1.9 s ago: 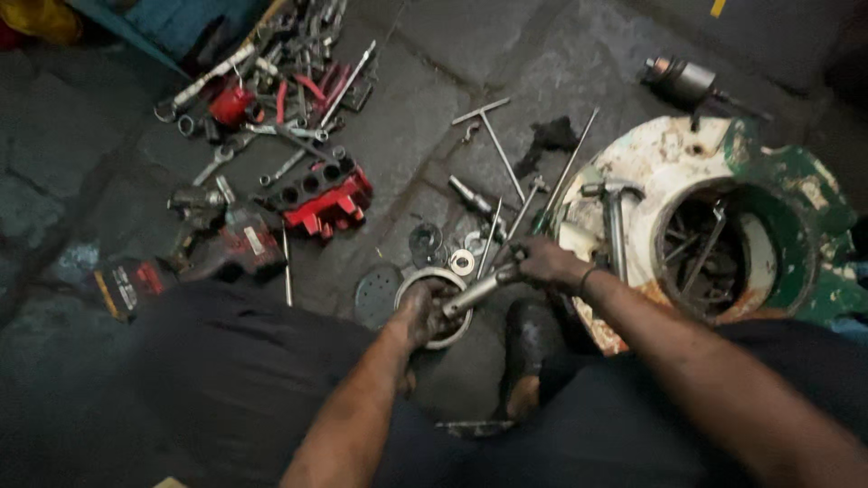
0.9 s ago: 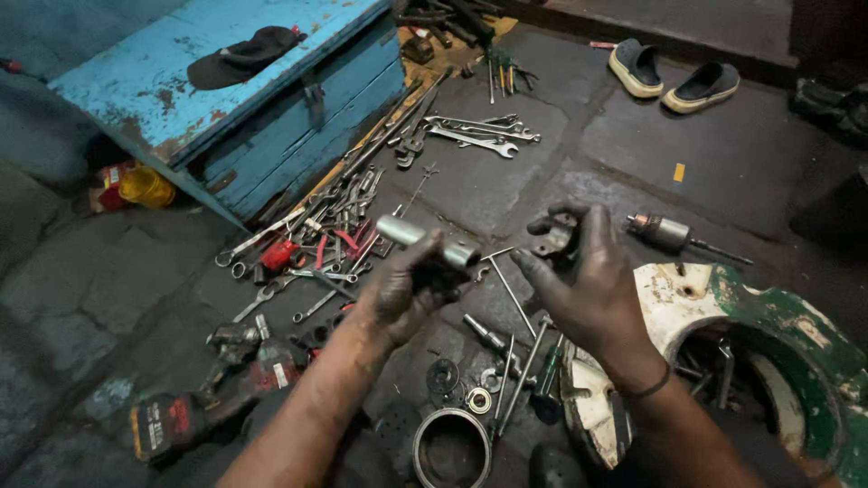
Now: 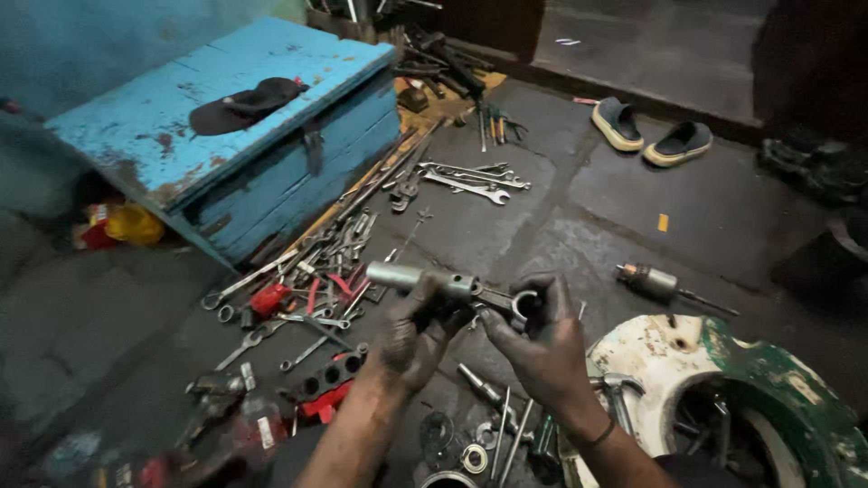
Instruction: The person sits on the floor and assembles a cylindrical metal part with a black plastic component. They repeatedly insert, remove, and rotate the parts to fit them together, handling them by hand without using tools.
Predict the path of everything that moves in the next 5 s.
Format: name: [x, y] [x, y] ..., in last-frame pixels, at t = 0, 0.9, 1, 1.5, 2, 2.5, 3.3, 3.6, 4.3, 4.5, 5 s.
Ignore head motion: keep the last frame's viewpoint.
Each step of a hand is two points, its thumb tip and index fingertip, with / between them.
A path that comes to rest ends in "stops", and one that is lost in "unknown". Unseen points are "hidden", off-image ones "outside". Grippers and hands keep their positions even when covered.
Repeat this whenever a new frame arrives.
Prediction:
silver metal cylinder: [422, 281] [383, 292] [378, 291] [394, 285] [409, 282] [424, 279] [433, 283] [428, 285] [432, 287] [433, 287] [420, 281]
black connecting rod: [510, 302] [459, 348] [459, 360] [459, 364] [484, 339] [508, 314] [505, 322] [499, 320] [504, 319] [501, 320] [496, 316]
left hand: [424, 277]/[446, 279] [397, 286]/[411, 304] [391, 285]/[407, 301] [410, 283]/[420, 294] unknown
right hand: [487, 314]/[512, 288] [462, 365]/[442, 318] [462, 375]/[437, 318] [466, 386]/[447, 320] [357, 325]/[363, 285] [502, 323]/[504, 305] [493, 328]/[503, 274] [489, 329]/[501, 278] [491, 326]/[497, 289] [489, 327]/[496, 291] [492, 331]/[492, 311]

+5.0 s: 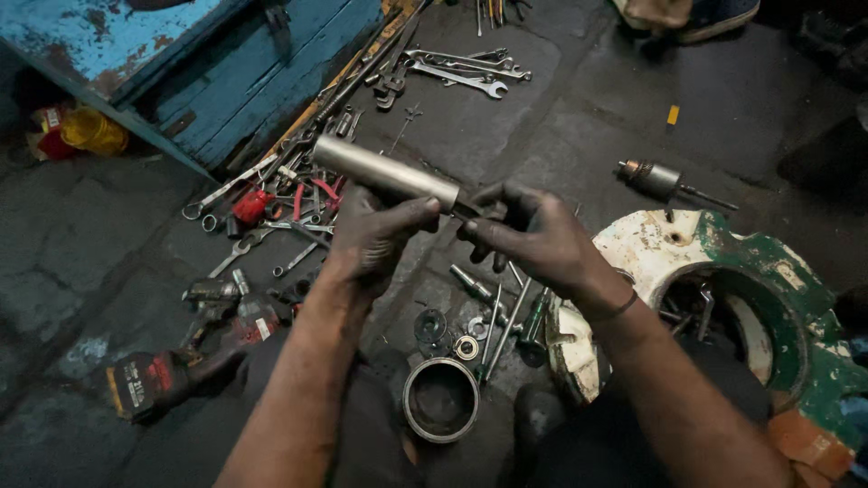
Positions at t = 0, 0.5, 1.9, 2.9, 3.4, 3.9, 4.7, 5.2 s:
black connecting rod: [479, 214] [500, 182] [499, 178] [491, 182] [483, 182] [475, 203] [476, 198] [459, 221]
left hand: [434, 206]/[429, 187] [443, 197]/[442, 183] [443, 186]/[435, 172] [443, 186]/[437, 174] [402, 168]/[424, 175] [401, 178]/[413, 176] [399, 166]/[422, 156] [392, 177]/[389, 143]
right hand: [474, 230]/[475, 209] [490, 200]/[495, 168] [488, 192]/[504, 148] [483, 197]/[496, 147] [472, 202]/[481, 171] [489, 191]/[470, 195] [460, 228]/[475, 183] [472, 216]/[457, 211]

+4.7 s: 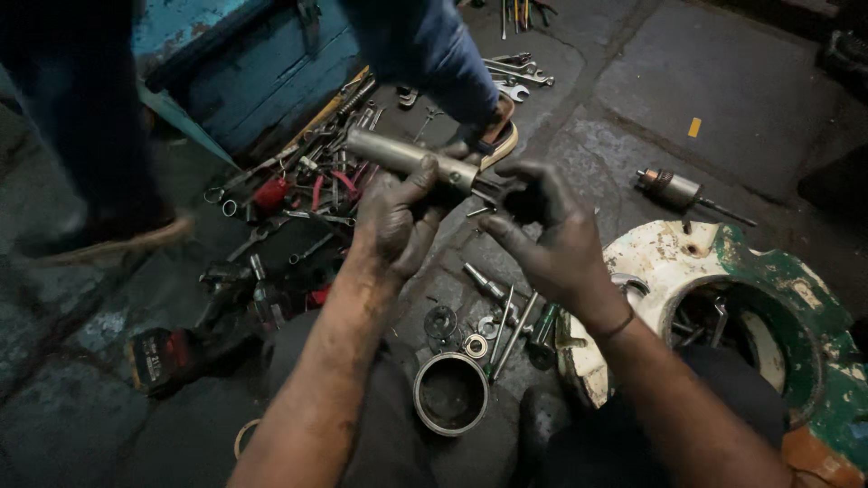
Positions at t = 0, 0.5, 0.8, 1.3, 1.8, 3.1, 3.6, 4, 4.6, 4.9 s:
silver metal cylinder: [412, 159] [411, 158] [413, 164] [495, 370] [469, 313] [456, 282] [502, 281] [521, 257] [533, 277] [532, 279]
black connecting rod: [505, 194] [485, 216] [495, 211] [549, 287] [483, 227] [448, 193] [474, 201] [486, 188] [497, 198] [503, 202]
thin dark flat strip: hidden hidden hidden hidden hidden hidden [609, 202] [528, 192] [562, 176] [563, 176]
left hand: [431, 158]/[453, 150] [423, 169]/[420, 136] [411, 157]/[430, 143] [518, 279]/[544, 287] [479, 230]/[499, 252] [447, 210]/[465, 218] [459, 187]/[490, 200] [485, 173]/[525, 179] [486, 178]/[508, 192] [488, 180]/[511, 190]
right hand: [487, 223]/[504, 179] [499, 212]/[483, 207] [523, 196]/[503, 202] [572, 274]/[546, 262] [596, 368]/[610, 358] [556, 348]/[557, 333] [582, 206]/[584, 202] [508, 242]/[511, 228] [534, 201]/[533, 192] [535, 199]/[534, 192]

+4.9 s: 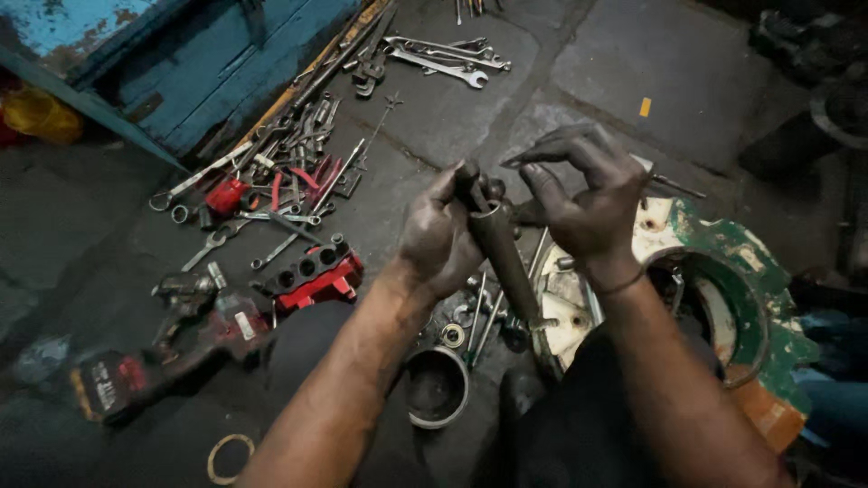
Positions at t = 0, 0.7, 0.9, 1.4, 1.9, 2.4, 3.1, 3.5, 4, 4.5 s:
silver metal cylinder: [506, 262] [507, 281] [500, 266] [496, 273] [491, 277] [472, 305] [468, 270] [448, 282] [442, 262] [443, 269]
black connecting rod: [472, 186] [470, 180] [472, 186] [474, 186] [462, 187] [486, 206] [505, 192] [494, 198] [462, 167] [469, 176]
thin dark flat strip: [532, 155] [512, 161] [529, 152] [543, 157] [531, 161] [549, 177] [565, 179] [550, 187] [526, 197] [503, 207]
left hand: [455, 164]/[479, 173] [456, 164]/[480, 182] [458, 167]/[494, 186] [460, 171]/[490, 180] [444, 166]/[473, 182] [464, 173]/[499, 217] [484, 222]/[494, 226] [484, 223]/[485, 228] [434, 204]/[464, 211] [441, 207]/[459, 213]
right hand: [505, 180]/[504, 173] [510, 191]/[511, 184] [523, 186]/[522, 181] [513, 182]/[513, 179] [540, 169]/[543, 167] [519, 186]/[513, 181] [519, 190]/[527, 179] [506, 204]/[513, 189] [483, 221]/[481, 210] [482, 228]/[478, 220]

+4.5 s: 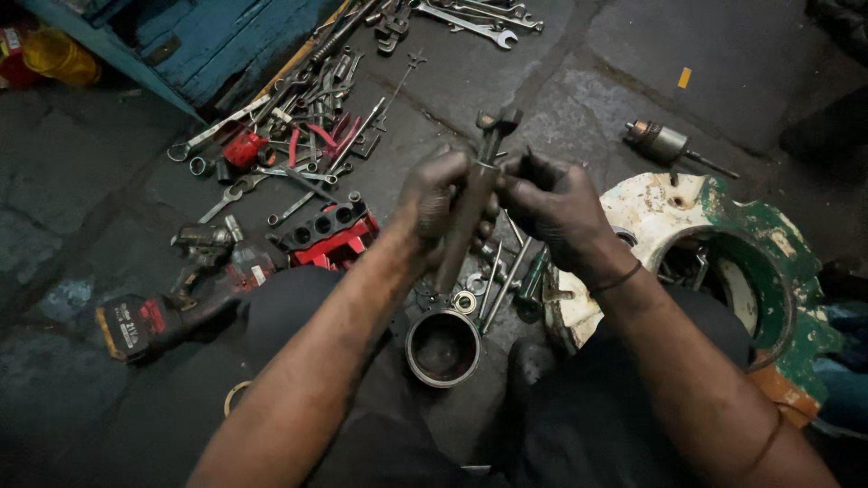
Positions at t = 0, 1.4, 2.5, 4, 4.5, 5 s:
silver metal cylinder: [464, 228] [456, 244] stops
black connecting rod: [498, 130] [478, 134] [477, 139] [472, 143] [477, 137] [463, 129]
left hand: [466, 162]/[484, 170] [467, 153]/[496, 160] [472, 150]/[487, 157] [468, 152]/[483, 174] [476, 150]/[485, 166] [460, 139]/[474, 154]
right hand: [508, 187]/[504, 178] [492, 197]/[492, 195] [495, 200]/[495, 195] [488, 199]/[487, 208] [495, 184]/[492, 216] [497, 180]/[496, 207]

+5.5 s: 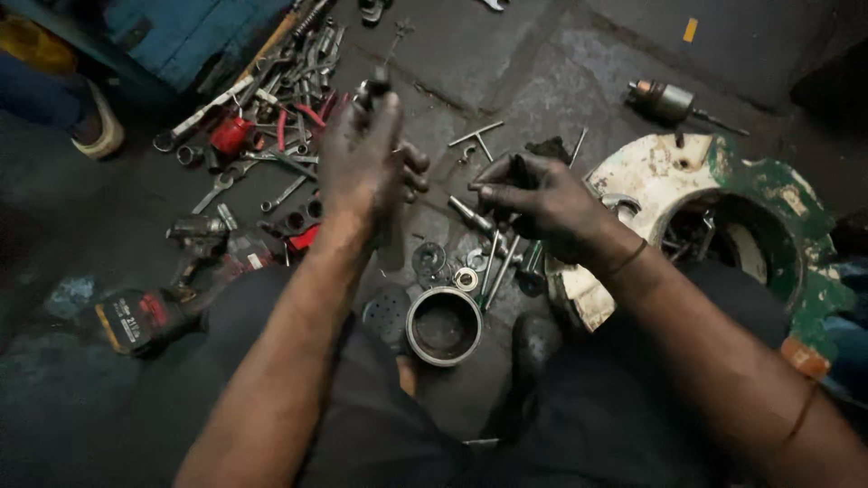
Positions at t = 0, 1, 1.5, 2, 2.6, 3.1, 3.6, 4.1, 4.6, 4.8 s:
silver metal cylinder: [391, 217] [412, 222] [437, 250] [489, 176] [291, 271] [327, 323] [324, 349] [346, 351] stops
black connecting rod: [376, 91] [399, 105] [407, 144] hidden hidden hidden hidden hidden hidden hidden
thin dark flat strip: [522, 172] [558, 163] [500, 187] [546, 154] [527, 154] [503, 168] [484, 174] [488, 175] [513, 171] [527, 179]
left hand: [395, 98]/[399, 109] [418, 121]/[420, 124] [400, 126]/[407, 145] [462, 114]/[440, 57] [272, 289]/[285, 262] [312, 332]/[327, 326] [311, 353]/[319, 348] [314, 389]/[321, 384] [308, 318]/[308, 337] [274, 288]/[289, 303]
right hand: [489, 188]/[484, 187] [527, 153]/[516, 160] [477, 188]/[470, 199] [525, 195]/[503, 150] [526, 130]/[509, 145] [500, 156]/[478, 170] [475, 173]/[466, 184] [469, 192]/[471, 198] [495, 189]/[491, 187] [500, 202]/[499, 197]

